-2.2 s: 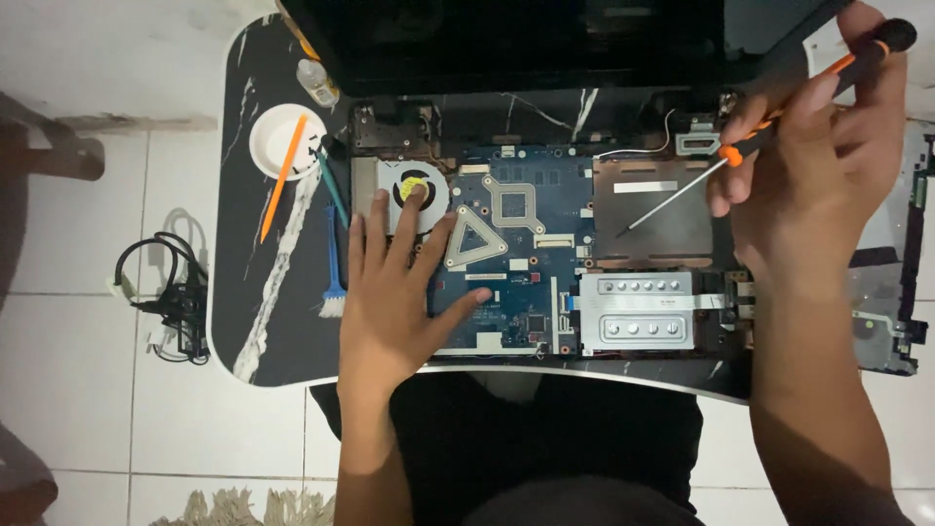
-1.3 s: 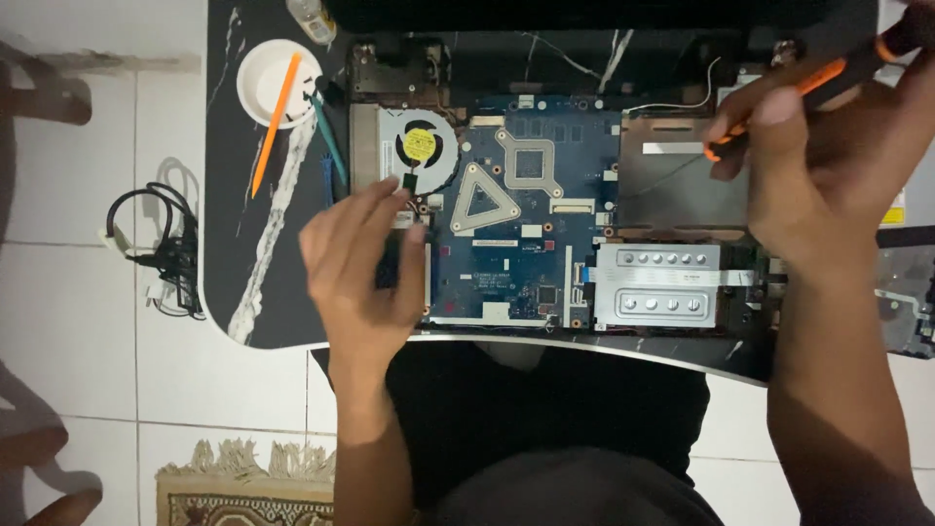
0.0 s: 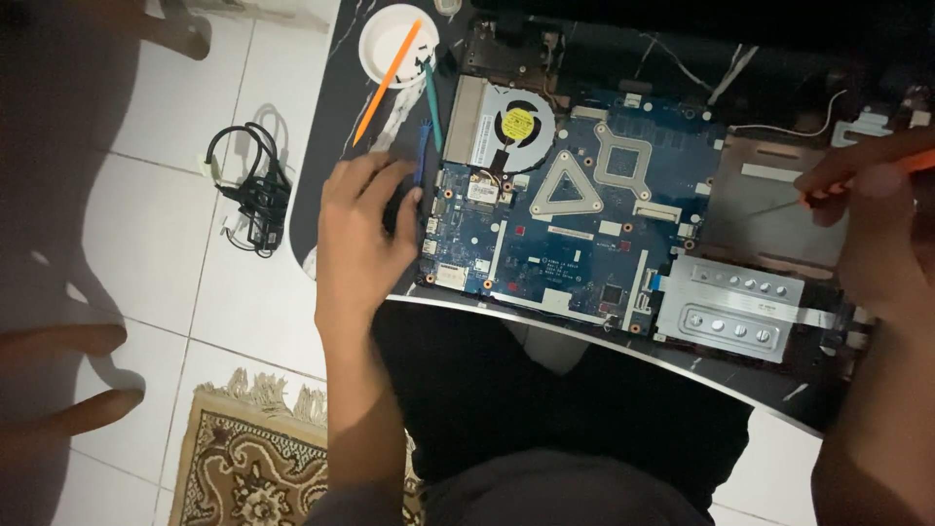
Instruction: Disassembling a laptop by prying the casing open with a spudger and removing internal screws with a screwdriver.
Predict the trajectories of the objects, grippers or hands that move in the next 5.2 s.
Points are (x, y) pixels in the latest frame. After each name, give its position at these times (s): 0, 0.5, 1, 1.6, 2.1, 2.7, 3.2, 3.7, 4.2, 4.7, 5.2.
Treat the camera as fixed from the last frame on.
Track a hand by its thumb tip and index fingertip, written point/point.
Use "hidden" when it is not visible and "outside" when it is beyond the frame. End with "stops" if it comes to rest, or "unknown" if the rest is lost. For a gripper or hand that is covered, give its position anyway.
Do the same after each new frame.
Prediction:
orange and black screwdriver: (855, 181) (855, 182) (931, 162) (844, 192) (839, 190) (843, 185) (818, 198) (825, 194) (820, 202) (800, 240) (780, 229)
small blue brush: (422, 164) (394, 131) hidden hidden hidden (412, 105) stops
left hand: (408, 193)/(414, 170) (403, 157)/(412, 145) (542, 152)/(557, 93) (555, 147)/(556, 95) (573, 125)/(557, 97) (581, 101)/(558, 97) (575, 99)/(559, 87) (573, 98)/(551, 92) (579, 100)/(561, 92) stops
right hand: (851, 164)/(806, 179) (865, 163)/(808, 182) (870, 172)/(920, 113) (798, 214)/(892, 141) (787, 202)/(886, 144) (795, 195)/(870, 139) (780, 225)/(874, 159) (777, 215)/(880, 150) (747, 234)/(865, 174) (751, 256)/(806, 252) (759, 259)/(769, 247)

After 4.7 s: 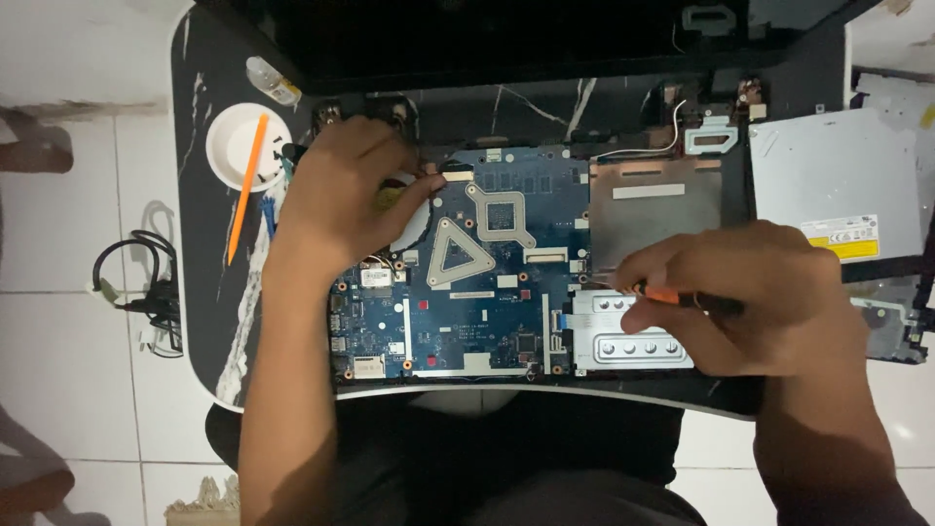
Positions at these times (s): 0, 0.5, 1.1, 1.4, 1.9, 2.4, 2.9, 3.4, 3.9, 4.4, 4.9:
orange and black screwdriver: (662, 294) (631, 307) (627, 297) (649, 299) (638, 295) (635, 294) (648, 296) (643, 298) (640, 299) (650, 311) (655, 300)
left hand: (438, 179)/(423, 171) (437, 176)/(422, 168) (458, 207)/(420, 168) (466, 218)/(419, 166) (468, 223)/(418, 166) (467, 223)/(418, 169) (465, 224)/(419, 168) (466, 223)/(419, 170) (463, 223)/(419, 165) (480, 234)/(458, 182) (479, 232)/(456, 180)
right hand: (624, 317)/(669, 304) (620, 340)/(625, 330) (698, 346)/(641, 343) (699, 323)/(660, 331) (691, 317)/(655, 325) (661, 324)/(649, 327) (640, 337)/(650, 318) (682, 356)/(668, 347) (710, 360)/(689, 333) (675, 354)/(682, 344) (695, 368)/(687, 338)

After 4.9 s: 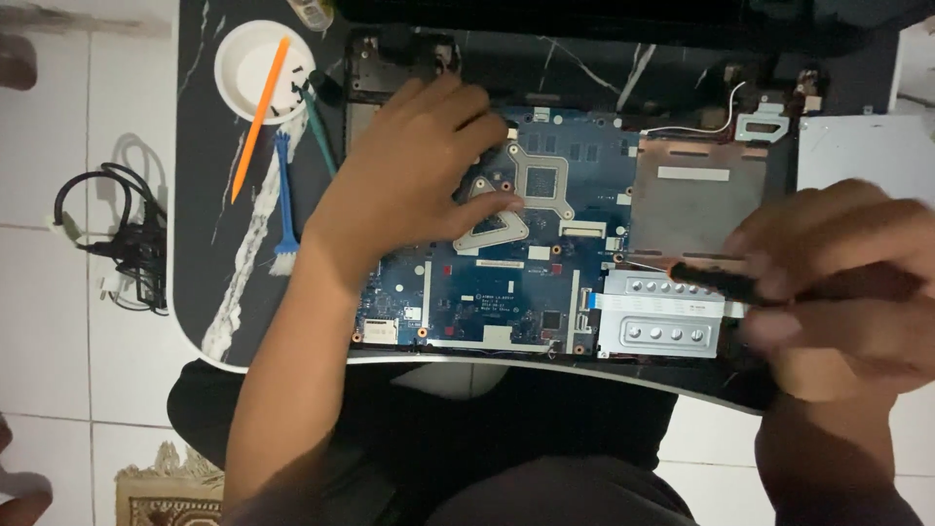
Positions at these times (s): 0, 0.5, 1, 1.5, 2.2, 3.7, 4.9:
right hand: (755, 355)/(754, 323) (781, 358)/(768, 340) (763, 320)/(758, 318) (729, 351)/(749, 323) (738, 325)/(754, 316) (776, 329)/(783, 321) (765, 310)/(777, 316)

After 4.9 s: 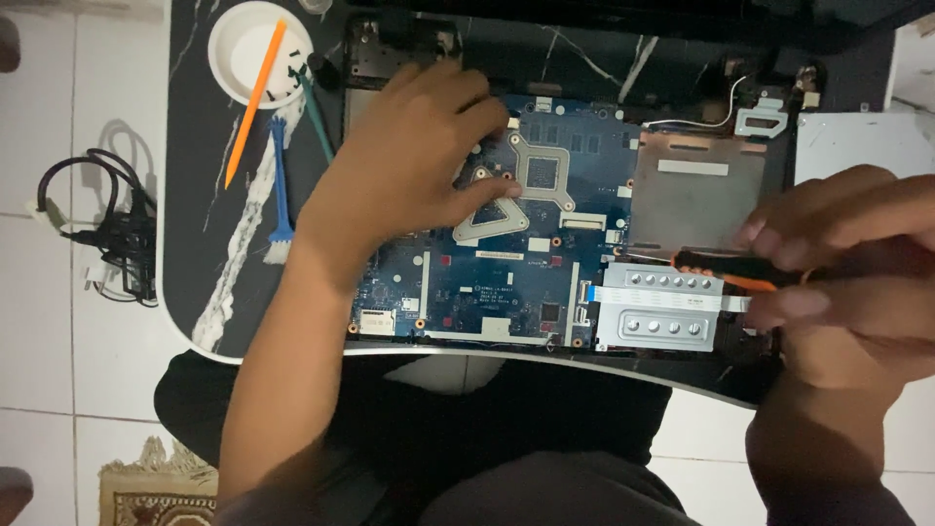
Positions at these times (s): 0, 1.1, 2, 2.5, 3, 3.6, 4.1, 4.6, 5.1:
orange and black screwdriver: (728, 269) (722, 261) (726, 253) (739, 259) (743, 263) (750, 267) (754, 257) (807, 216) (819, 163)
tiny black screw: hidden hidden hidden hidden hidden (644, 269) (646, 268) (668, 241) (684, 226)
right hand: (767, 300)/(778, 306) (797, 291)/(799, 293) (733, 298)/(774, 272) (752, 293)/(788, 273) (786, 282)/(808, 237) (787, 272)/(770, 234) (795, 266)/(815, 201) (852, 222)/(926, 144) (820, 152)/(916, 71)

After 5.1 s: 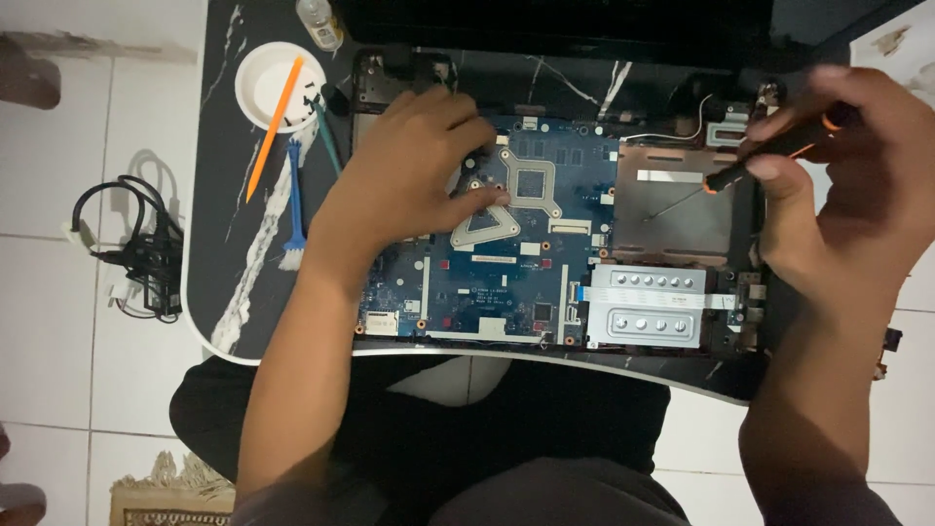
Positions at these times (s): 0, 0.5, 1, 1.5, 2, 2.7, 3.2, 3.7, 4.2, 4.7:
orange and black screwdriver: (760, 158) (776, 138) (781, 140) (769, 147) (736, 135) (704, 116) (696, 105) (677, 105) (665, 137) (679, 91)
tiny black screw: (650, 218) (644, 210) (651, 202) hidden hidden (663, 232) stops
right hand: (760, 149)/(827, 77) (796, 115)/(863, 33) (797, 116)/(870, 41) (779, 126)/(853, 62) (750, 133)/(833, 91) (714, 109)/(784, 83) (700, 91)/(759, 44) (669, 80)/(715, 30) (669, 134)/(697, 115) (686, 61)/(730, 1)

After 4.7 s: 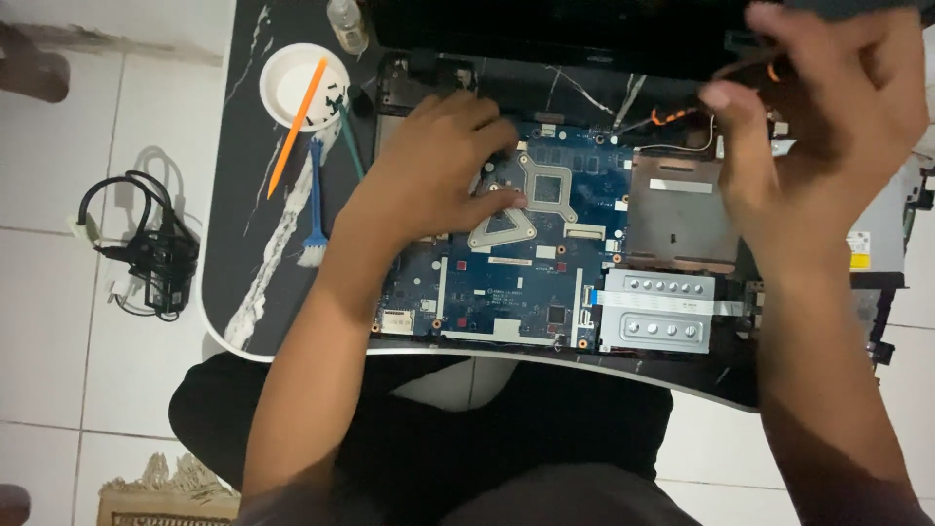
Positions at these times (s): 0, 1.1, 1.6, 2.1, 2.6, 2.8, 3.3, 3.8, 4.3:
orange and black screwdriver: (701, 99) (701, 85) (702, 95) (720, 112) (705, 95) (703, 102) (687, 100) (712, 97) (700, 114)
left hand: (519, 201)/(512, 145) (519, 198)/(525, 144) (525, 206)/(533, 142) (565, 257)/(579, 157) (568, 258)/(577, 159) (568, 258)/(578, 156) (568, 254)/(577, 154) (545, 230)/(557, 163) (532, 206)/(542, 166)
right hand: (708, 71)/(753, 17) (712, 88)/(742, 3) (713, 93)/(734, 18) (712, 116)/(725, 31) (705, 93)/(723, 45) (695, 95)/(740, 38) (713, 85)/(727, 32) (743, 95)/(740, 34) (723, 101)/(723, 50)

